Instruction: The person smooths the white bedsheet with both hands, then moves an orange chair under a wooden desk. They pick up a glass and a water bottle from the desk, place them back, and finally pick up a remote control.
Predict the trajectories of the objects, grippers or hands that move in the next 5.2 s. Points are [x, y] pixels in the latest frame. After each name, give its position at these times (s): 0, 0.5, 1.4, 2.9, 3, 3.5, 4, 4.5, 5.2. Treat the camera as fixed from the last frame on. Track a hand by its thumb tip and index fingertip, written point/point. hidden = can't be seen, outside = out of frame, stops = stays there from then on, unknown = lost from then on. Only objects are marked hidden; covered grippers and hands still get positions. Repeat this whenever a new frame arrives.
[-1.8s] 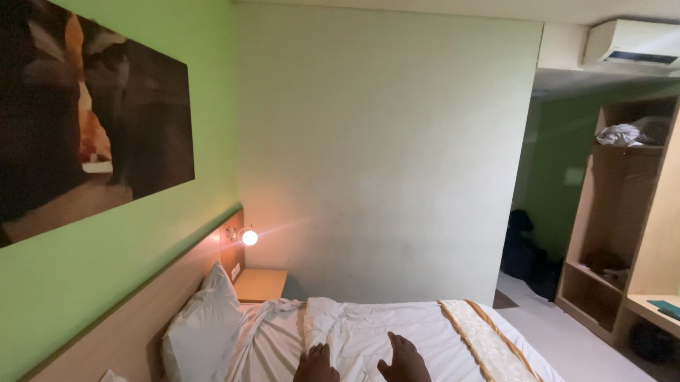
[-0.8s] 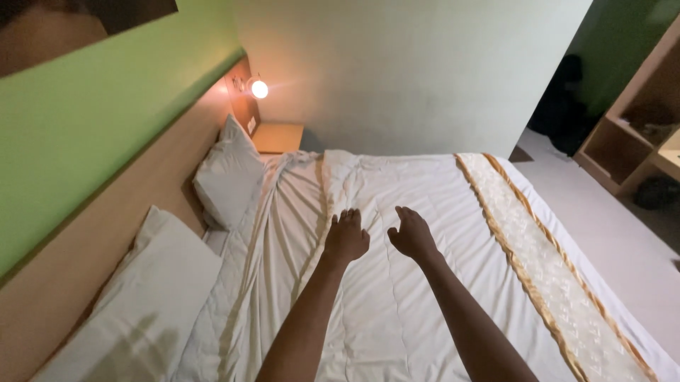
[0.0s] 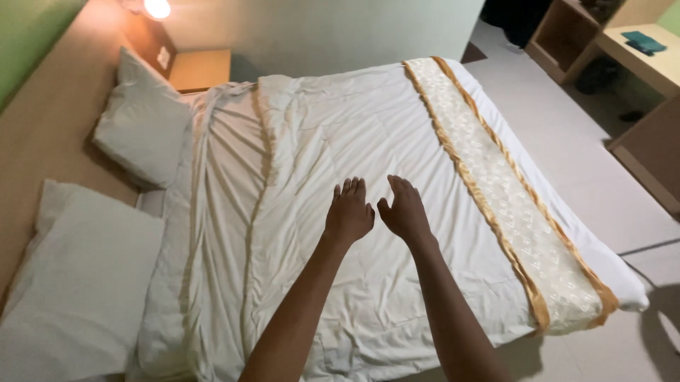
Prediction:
left hand: [369, 206]/[359, 179] [415, 258]/[412, 228] outside/[583, 361] outside outside outside outside outside outside
right hand: [381, 200]/[390, 177] [447, 265]/[464, 240] outside outside outside outside outside outside outside

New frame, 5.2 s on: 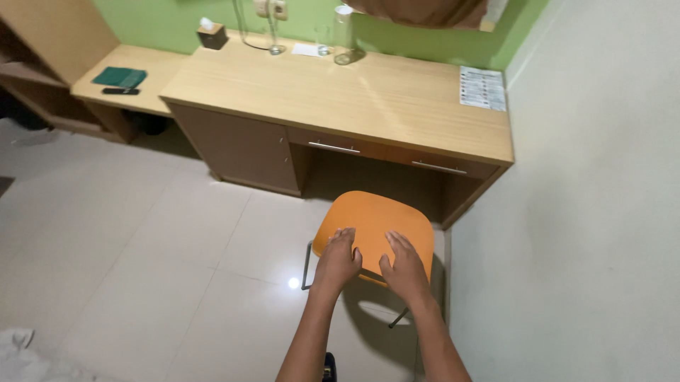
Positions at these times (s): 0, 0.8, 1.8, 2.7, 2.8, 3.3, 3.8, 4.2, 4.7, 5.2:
orange plastic chair: [373, 236] [373, 236] [385, 240] [396, 229] [396, 228] [396, 225] [398, 219] [392, 214] [394, 211] [398, 210]
left hand: [356, 250]/[351, 228] [370, 254]/[372, 237] [367, 268]/[375, 265] [381, 255]/[390, 254] [381, 255]/[390, 253] [383, 250]/[383, 252] [386, 239]/[386, 241] [382, 231]/[382, 232] [382, 227]/[381, 229] [384, 226]/[384, 226]
right hand: [384, 255]/[389, 233] [385, 258]/[387, 245] [388, 275]/[382, 264] [406, 257]/[399, 250] [406, 255]/[402, 250] [417, 255]/[411, 250] [418, 243]/[412, 239] [413, 236]/[407, 232] [418, 227]/[413, 226] [421, 225]/[415, 224]

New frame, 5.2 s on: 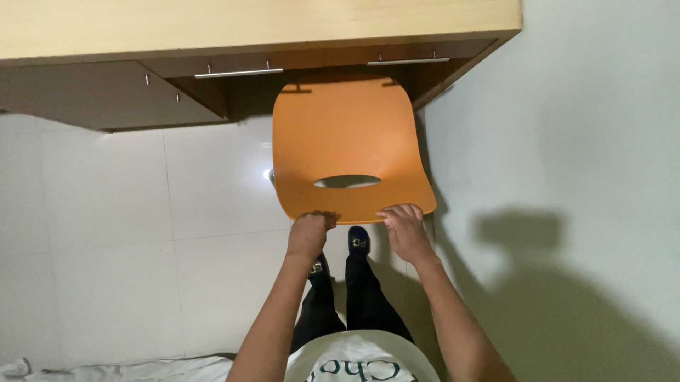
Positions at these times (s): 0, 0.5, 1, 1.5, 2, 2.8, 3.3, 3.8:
orange plastic chair: [347, 153] [345, 149] [343, 146] [345, 146] [345, 149] [342, 140] stops
left hand: [329, 223]/[330, 222] [330, 217]/[329, 215] [332, 214]/[335, 209] [334, 214]/[340, 204] [332, 211]/[337, 202] [329, 203]/[336, 195] [334, 195]/[334, 188] [326, 197]/[334, 188]
right hand: [387, 219]/[377, 214] [385, 209]/[376, 205] [379, 208]/[374, 201] [381, 209]/[374, 202] [378, 206]/[372, 201] [384, 198]/[375, 191] [382, 189]/[377, 178] [384, 192]/[375, 184]

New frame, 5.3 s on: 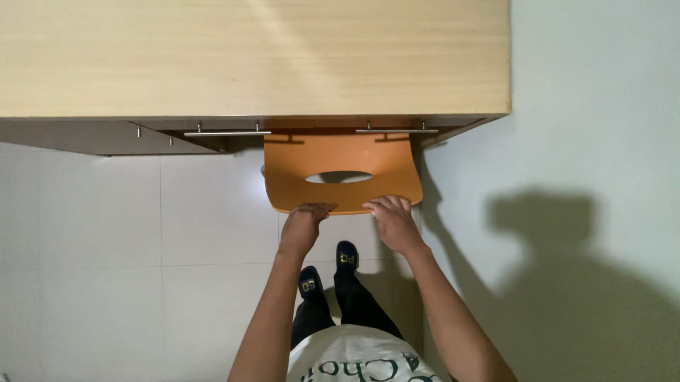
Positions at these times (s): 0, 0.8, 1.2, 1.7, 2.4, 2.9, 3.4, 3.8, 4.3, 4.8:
orange plastic chair: [341, 166] [345, 161] [345, 163] [343, 158] [344, 159] [343, 153] [344, 154] [346, 159] [350, 155] [328, 156]
left hand: [323, 214]/[333, 205] [320, 207]/[329, 196] [321, 202]/[328, 195] [320, 182]/[329, 172] [324, 172]/[332, 162] [324, 162]/[328, 154] [321, 165]/[327, 159] [319, 163]/[329, 157] [323, 159]/[329, 153] [284, 186]/[275, 174]
right hand: [377, 213]/[366, 205] [378, 204]/[370, 195] [380, 201]/[370, 193] [375, 179]/[367, 171] [375, 172]/[370, 166] [372, 162]/[368, 157] [372, 160]/[365, 154] [373, 158]/[364, 153] [375, 157]/[365, 151] [338, 175]/[331, 153]

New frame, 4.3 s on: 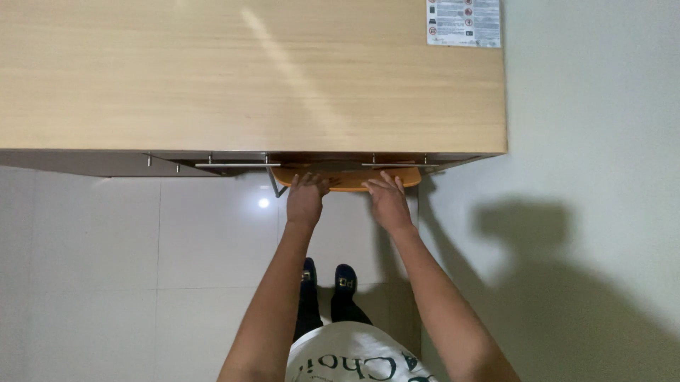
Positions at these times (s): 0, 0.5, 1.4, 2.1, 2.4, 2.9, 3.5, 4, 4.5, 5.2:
orange plastic chair: [347, 175] [294, 142] stops
left hand: [320, 189]/[327, 182] [281, 224]/[272, 211] [123, 308]/[113, 293] outside outside outside outside outside [2, 75]/[3, 62] [32, 27]/[33, 14]
right hand: [374, 189]/[364, 182] [336, 213]/[330, 190] [156, 289]/[147, 265] [16, 330]/outside outside outside outside [20, 106]/[27, 84] [38, 62]/[41, 44] [40, 15]/outside

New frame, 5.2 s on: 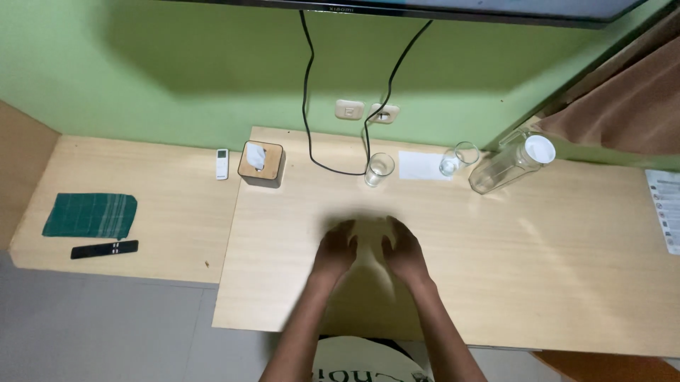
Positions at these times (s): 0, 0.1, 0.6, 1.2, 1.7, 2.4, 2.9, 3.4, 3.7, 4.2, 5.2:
clear drinking glass: [378, 170] [378, 170] [378, 170] [378, 170] [388, 171] [406, 170] [420, 172] stops
left hand: [355, 237]/[353, 221] [356, 234]/[353, 219] [352, 212]/[352, 199] [357, 193]/[358, 180] [369, 194]/[370, 175] [383, 192]/[388, 171] [400, 189]/[402, 168] [399, 185]/[401, 166] [398, 187]/[397, 167] [412, 215]/[413, 196] [474, 205]/[475, 181]
right hand: [385, 238]/[391, 216] [383, 233]/[390, 213] [383, 215]/[390, 199] [383, 201]/[388, 185] [384, 201]/[393, 179] [398, 198]/[411, 179] [411, 195]/[425, 177] [410, 193]/[424, 175] [413, 194]/[428, 174] [434, 214]/[450, 198] [490, 213]/[505, 198]

